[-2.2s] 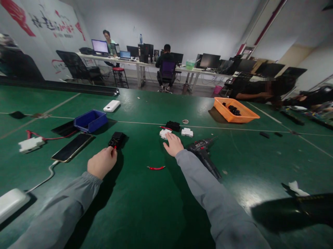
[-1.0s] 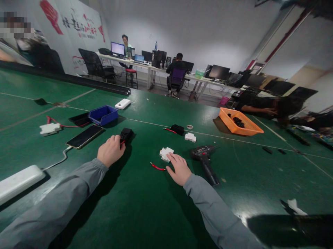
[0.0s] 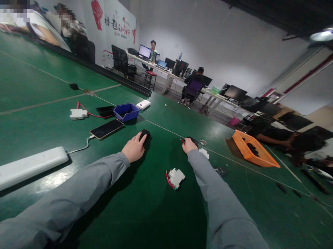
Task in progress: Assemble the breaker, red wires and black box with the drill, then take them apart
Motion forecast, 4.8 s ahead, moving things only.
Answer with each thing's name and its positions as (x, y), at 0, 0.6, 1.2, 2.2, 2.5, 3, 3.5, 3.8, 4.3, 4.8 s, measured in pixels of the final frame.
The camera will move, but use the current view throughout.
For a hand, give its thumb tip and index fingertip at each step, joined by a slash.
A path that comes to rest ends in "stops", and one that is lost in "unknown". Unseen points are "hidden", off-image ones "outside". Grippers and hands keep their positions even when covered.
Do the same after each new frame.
short red wire: (184, 141) (181, 169) stops
black box: (193, 140) (193, 140) (186, 146) (184, 158) (185, 164) stops
black box: (145, 136) (145, 136) (146, 137) (149, 138) (150, 136) (149, 138) (151, 139) (149, 136) (149, 136) (149, 139)
left hand: (142, 146)/(147, 135) (145, 146)/(146, 137) (144, 147)/(149, 139) (141, 147)/(151, 139) (140, 147)/(151, 139) (136, 148)/(148, 144) (143, 146)/(153, 138) (140, 145)/(152, 136) (140, 146)/(150, 135) (140, 144)/(149, 135)
right hand: (184, 143)/(183, 141) (188, 152)/(187, 150) (187, 150)/(187, 144) (184, 163)/(185, 155) (188, 170)/(190, 159) (198, 197)/(196, 190) (198, 196)/(196, 190) stops

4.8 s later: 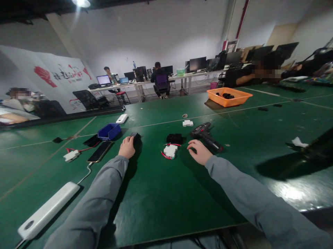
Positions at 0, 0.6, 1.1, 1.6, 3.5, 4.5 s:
left hand: (132, 147)/(134, 137) (133, 146)/(139, 141) (138, 141)/(138, 139) (127, 146)/(124, 147) unknown
right hand: (190, 150)/(187, 150) (190, 151)/(188, 152) (189, 152)/(188, 153) (189, 153)/(188, 153) (188, 153)/(187, 154) (179, 144)/(177, 142)

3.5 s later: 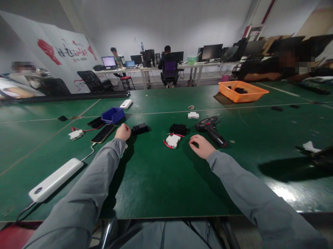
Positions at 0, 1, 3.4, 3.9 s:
white circuit breaker with orange switch: (173, 140) (173, 140) (175, 156) (175, 155)
short red wire: (168, 146) (168, 146) (165, 155) (165, 155)
short red wire: (177, 135) (177, 135) (170, 147) (169, 146)
black box: (178, 129) (176, 128) (172, 141) (172, 140)
right hand: (191, 144)/(190, 145) (183, 134)/(181, 132) (173, 145)/(172, 138) (174, 142)/(173, 134)

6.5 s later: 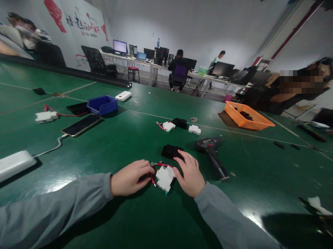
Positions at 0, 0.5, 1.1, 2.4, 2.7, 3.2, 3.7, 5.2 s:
white circuit breaker with orange switch: (165, 178) (166, 182) (165, 182) (166, 183) (165, 188) (169, 176) (168, 175) (185, 164)
short red wire: (152, 179) (151, 186) (142, 148) (147, 162) (150, 168) (152, 170) (149, 166) (150, 154)
short red wire: (163, 165) (163, 165) (163, 162) (175, 158) stops
left hand: (151, 179)/(155, 177) (152, 181)/(148, 182) (141, 151)/(142, 151) (147, 156)/(144, 166) (149, 163)/(150, 166) (149, 168)/(150, 170) (148, 160)/(149, 162) (138, 145)/(150, 152)
right hand: (176, 169)/(174, 160) (172, 177)/(170, 170) (172, 176)/(169, 166) (170, 185)/(168, 167) (168, 195)/(167, 176) (169, 184)/(174, 172) (171, 179)/(172, 173) (192, 155)/(179, 159)

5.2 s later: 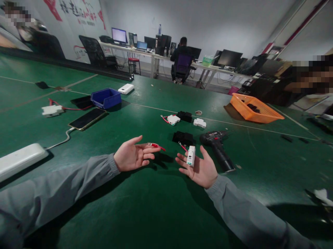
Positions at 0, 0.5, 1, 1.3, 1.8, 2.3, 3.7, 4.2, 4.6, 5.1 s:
white circuit breaker with orange switch: (191, 156) (190, 156) (191, 155) (188, 154) (187, 154) (183, 159) (175, 162) (169, 165) (168, 163) (160, 149)
short red wire: (157, 146) (158, 147) (158, 146) (157, 147) (156, 151) (160, 158) (155, 162) stops
left hand: (144, 137)/(157, 144) (145, 138)/(158, 145) (143, 136)/(158, 144) (144, 136)/(158, 145) (147, 142)/(156, 148) (154, 159)/(160, 157) (156, 165)/(157, 163) (153, 161)/(155, 161) (152, 159)/(155, 159) (153, 162)/(157, 160)
right hand: (198, 148)/(186, 151) (199, 147)/(185, 150) (197, 147)/(187, 152) (197, 147)/(187, 151) (197, 147)/(186, 151) (188, 152)/(179, 152) (183, 158)/(174, 155) (177, 168)/(170, 162) (178, 168)/(172, 161) (195, 148)/(195, 142)

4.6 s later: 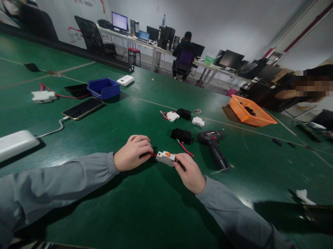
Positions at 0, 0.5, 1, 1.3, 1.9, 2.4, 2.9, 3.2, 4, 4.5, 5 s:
white circuit breaker with orange switch: (166, 158) (159, 145) (159, 145) (159, 145) (159, 145) (159, 145) (159, 145) (159, 145) (159, 145) (162, 145) (163, 141)
short red wire: (153, 155) (153, 157) (151, 150) (150, 146) hidden hidden hidden hidden hidden hidden hidden
short red wire: (185, 149) (185, 149) (185, 149) (185, 149) (185, 149) (185, 149) (185, 149) (185, 149) (185, 149) (184, 149) (177, 157)
black cordless drill: (213, 145) (213, 145) (217, 146) (223, 139) (219, 176) (209, 171) (209, 172) (233, 162) (211, 142) (214, 145) (214, 145)
left hand: (150, 154)/(153, 154) (151, 157)/(155, 155) (155, 159)/(157, 155) (152, 150)/(152, 147) (150, 146)/(150, 144) (151, 147)/(151, 145) (150, 147)/(151, 145) (151, 149)/(151, 145) (151, 150)/(152, 146) (151, 149)/(154, 145) (150, 145)/(152, 142)
right hand: (175, 164)/(170, 157) (193, 146)/(194, 140) (207, 145)/(212, 146) (215, 138)/(213, 138) (220, 166)/(190, 171) (213, 165)/(189, 171) (212, 168)/(188, 174) (238, 158)/(202, 155) (207, 146)/(215, 146) (186, 159)/(190, 161) (174, 185)/(173, 182)

